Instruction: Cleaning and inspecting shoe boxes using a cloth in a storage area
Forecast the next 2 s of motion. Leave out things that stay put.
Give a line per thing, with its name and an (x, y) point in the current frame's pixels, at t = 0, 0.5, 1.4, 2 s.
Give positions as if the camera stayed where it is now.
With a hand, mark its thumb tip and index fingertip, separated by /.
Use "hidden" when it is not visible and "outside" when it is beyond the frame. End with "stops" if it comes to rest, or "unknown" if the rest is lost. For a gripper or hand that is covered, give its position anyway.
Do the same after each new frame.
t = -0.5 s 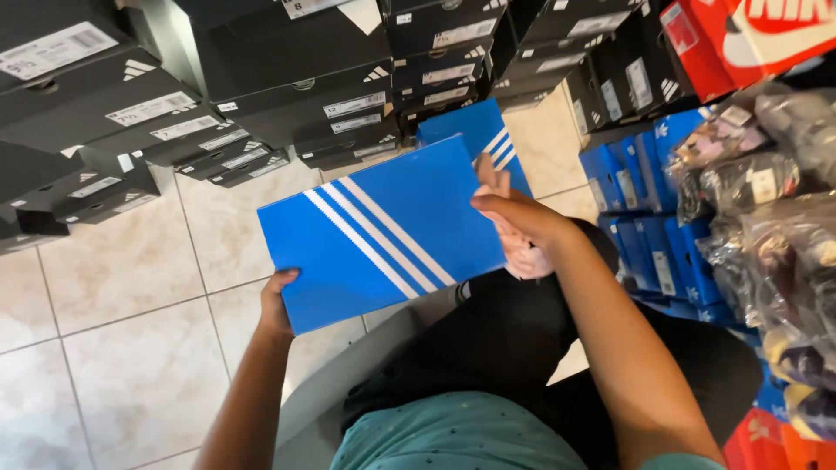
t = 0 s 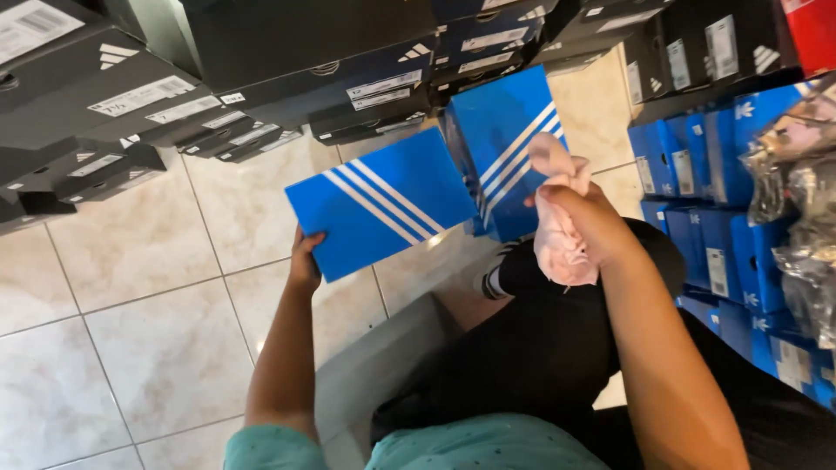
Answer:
blue shoe box with three white stripes: (381, 204) (392, 201) (386, 202) (381, 182)
pink cloth: (562, 222) (553, 223) (559, 207) (597, 174)
left hand: (325, 233)/(305, 211) (340, 214)/(320, 209) (370, 230)/(388, 242) (458, 200)/(448, 199)
right hand: (535, 195)/(539, 193) (537, 205)/(534, 193) (546, 195)/(547, 188) (597, 169)/(588, 160)

